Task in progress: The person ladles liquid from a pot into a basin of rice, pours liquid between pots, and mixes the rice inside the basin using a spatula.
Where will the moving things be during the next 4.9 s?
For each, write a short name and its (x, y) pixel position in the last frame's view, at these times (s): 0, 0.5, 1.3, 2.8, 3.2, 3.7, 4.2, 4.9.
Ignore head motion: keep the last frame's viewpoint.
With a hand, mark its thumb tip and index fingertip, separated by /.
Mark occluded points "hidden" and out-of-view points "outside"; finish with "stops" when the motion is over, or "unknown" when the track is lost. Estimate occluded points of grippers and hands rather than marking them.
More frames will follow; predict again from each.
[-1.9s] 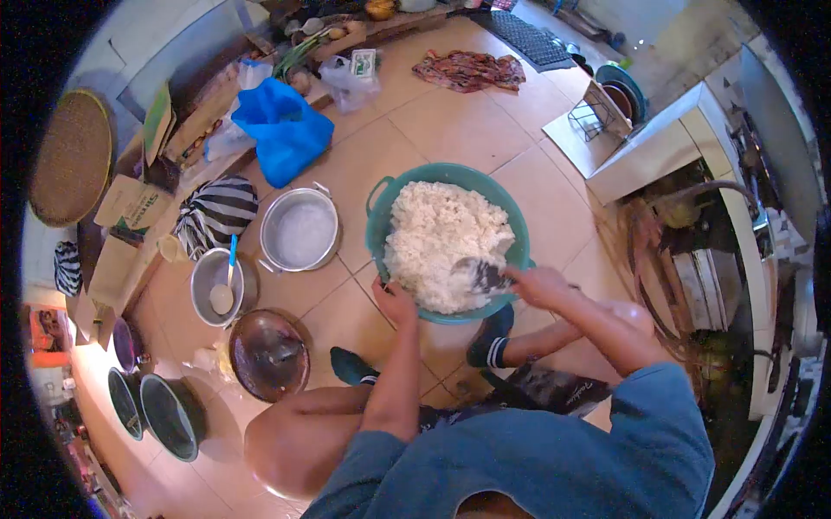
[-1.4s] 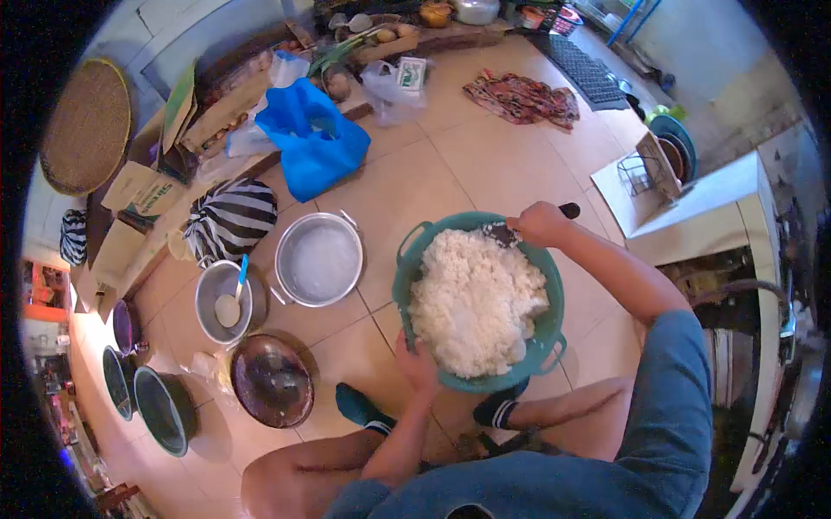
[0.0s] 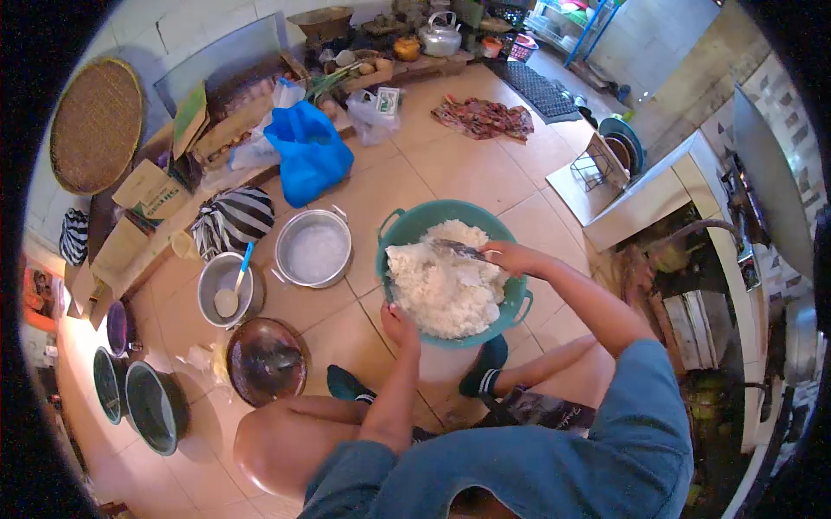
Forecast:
black slotted spatula: (467, 252) (441, 288) (425, 283) (504, 280) (432, 285) (482, 279) (511, 290) (464, 305)
right hand: (486, 256)/(478, 251) (469, 299)/(452, 287) (425, 284)/(430, 279) (514, 286)/(509, 287) (450, 294)/(449, 291) (487, 294)/(487, 285) (520, 301)/(514, 300) (481, 321)/(477, 305)

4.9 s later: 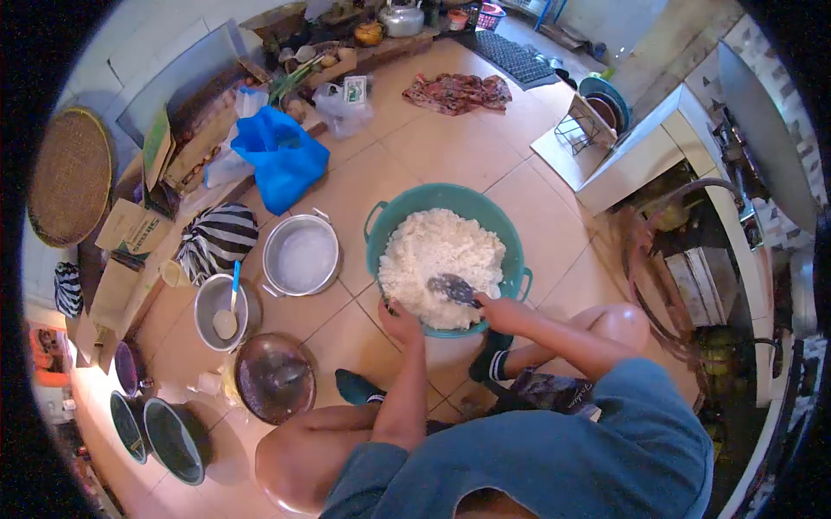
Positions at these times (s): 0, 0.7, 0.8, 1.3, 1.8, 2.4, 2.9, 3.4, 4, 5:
black slotted spatula: (462, 293) (432, 286) (451, 294) (478, 260) (431, 253) (475, 242) (459, 241) (491, 230) (507, 267) (476, 225)
left hand: (394, 300)/(384, 297) (390, 301)/(382, 298) (389, 302)/(383, 297) (392, 302)/(382, 297) (395, 303)/(384, 295) (394, 307)/(384, 301) (394, 302)/(383, 299) (393, 301)/(385, 296) (373, 244)/(366, 236) (377, 274)/(371, 267)
right hand: (482, 308)/(476, 292) (456, 300)/(447, 285) (480, 307)/(467, 291) (505, 264)/(502, 256) (428, 256)/(433, 256) (481, 247)/(484, 261) (468, 254)/(468, 248) (496, 245)/(498, 239) (538, 277)/(536, 272) (479, 235)/(486, 226)

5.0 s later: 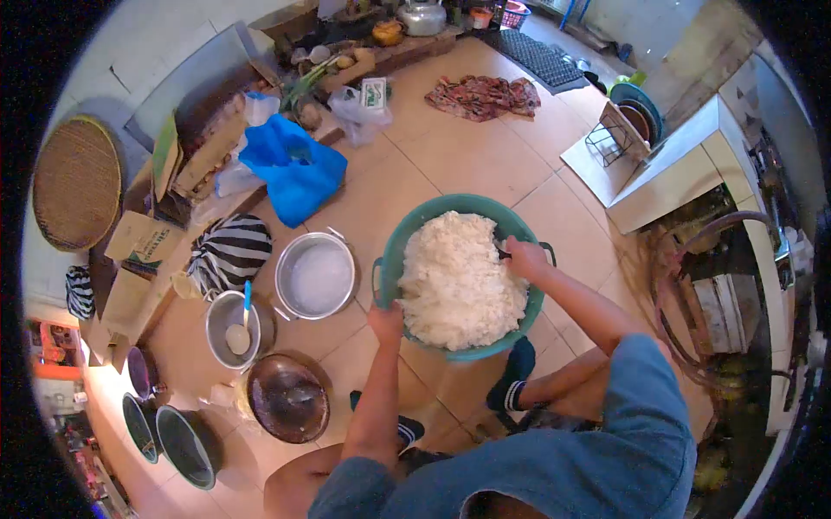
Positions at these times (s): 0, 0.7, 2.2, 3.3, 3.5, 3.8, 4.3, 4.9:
black slotted spatula: (503, 250) (502, 247) (447, 303) (496, 322) (529, 286) (502, 269) (471, 249) (463, 263)
left hand: (395, 303)/(389, 295) (389, 298)/(381, 298) (381, 296)/(381, 293) (387, 325)/(372, 321) (385, 305)/(369, 295) (391, 315)/(374, 295) (390, 313)/(372, 297) (381, 307)/(374, 298)
right hand: (505, 262)/(513, 251) (501, 256)/(513, 253) (471, 322)/(461, 306) (525, 331)/(518, 322) (554, 288)/(556, 291) (511, 272)/(510, 263) (497, 266)/(486, 254) (471, 276)/(467, 269)

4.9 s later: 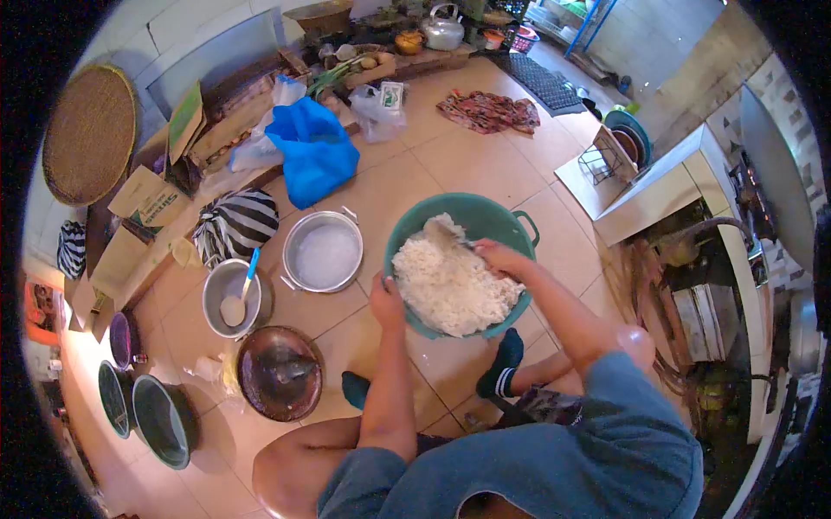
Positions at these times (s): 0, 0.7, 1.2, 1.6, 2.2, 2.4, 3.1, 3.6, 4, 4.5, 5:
black slotted spatula: (469, 245) (498, 253) (443, 259) (466, 297) (457, 301) (489, 274) (514, 261) stops
cream ladle with blue handle: (243, 291) (243, 291) (243, 291) (243, 291) (243, 291) (243, 291) (243, 291) (240, 294) (241, 301) (302, 216) (345, 243)
left hand: (391, 279)/(384, 271) (392, 282)/(384, 271) (390, 283)/(383, 271) (389, 283)/(384, 272) (387, 280)/(382, 271) (390, 279)/(383, 272) (214, 476)/(212, 461) (228, 448)/(219, 425) (216, 430)/(208, 406) (229, 490)/(216, 471) (256, 499)/(240, 482)
right hand: (475, 256)/(471, 251) (505, 252)/(503, 257) (460, 265)/(456, 259) (495, 307)/(485, 293) (484, 319)/(473, 303) (516, 297)/(513, 282) (412, 260)/(414, 260) (244, 251)/(250, 258) (231, 301)/(230, 297) (315, 240)/(310, 228) (349, 269)/(341, 255)

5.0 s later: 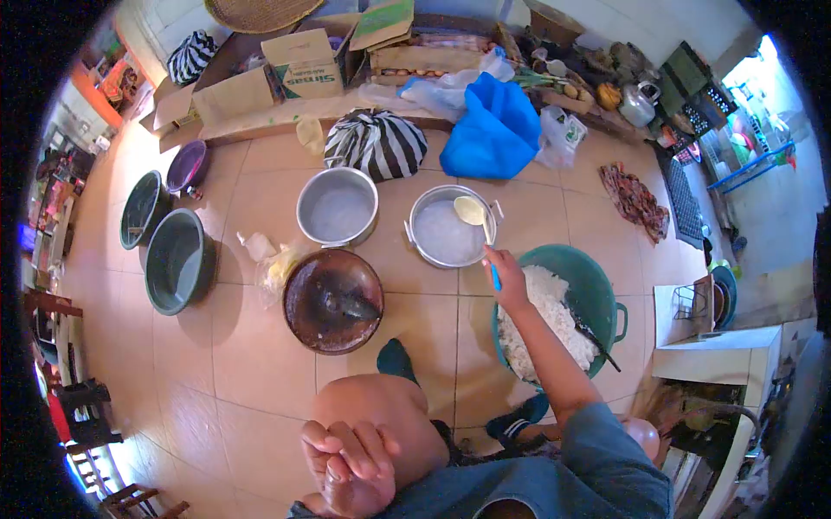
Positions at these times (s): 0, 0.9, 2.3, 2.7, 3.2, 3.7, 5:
cream ladle with blue handle: (486, 236) (457, 240) (572, 299) (576, 310) (536, 250) (487, 228) (475, 251)
left hand: (338, 471)/(322, 440) (320, 469)/(308, 440) (405, 514)/(389, 490) (397, 504)/(389, 489) (392, 499)/(383, 488) (344, 490)/(335, 477) (325, 496)/(324, 490)
right hand: (486, 265)/(487, 247) (465, 254)/(465, 247) (586, 324)/(586, 314) (582, 338)/(588, 326) (556, 285)/(557, 272) (496, 248)/(496, 239) (505, 263)/(498, 259)

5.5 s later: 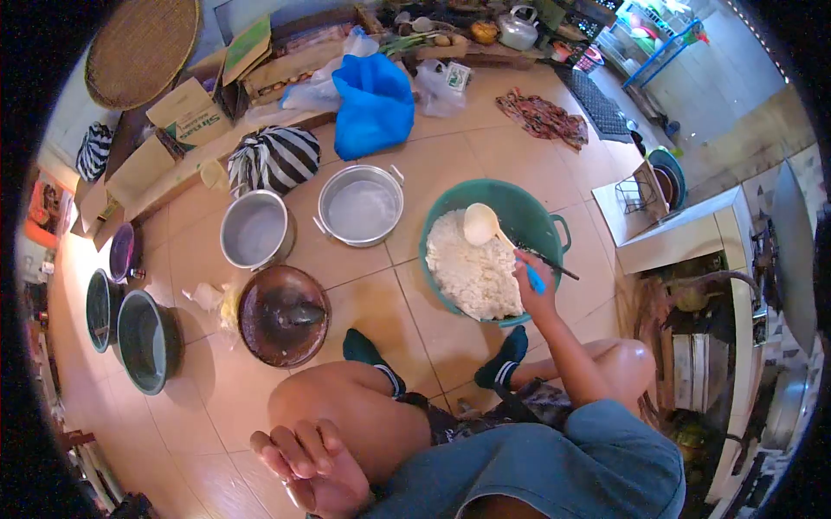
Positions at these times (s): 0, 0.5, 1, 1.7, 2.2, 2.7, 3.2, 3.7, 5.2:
black slotted spatula: (547, 261) (547, 261) (547, 261) (522, 241) (513, 264) (486, 246) (532, 242) (527, 255) (518, 252)
cream ladle with blue handle: (504, 241) (386, 221) (378, 213) stops
left hand: (282, 472)/(271, 456) (294, 465)/(282, 445) (283, 474)/(266, 441) (461, 303)/(448, 285) (416, 250)/(411, 245) (421, 266)/(419, 258) (429, 267)/(424, 262) (429, 267)/(423, 260) (424, 268)/(418, 259)
right hand: (520, 265)/(519, 251) (398, 248)/(393, 229) (508, 264)/(509, 241) (541, 255)/(541, 251) (540, 271)/(533, 267) (506, 253)/(505, 258) (541, 248)/(536, 245) (552, 263)/(544, 260) (541, 265)/(533, 266)

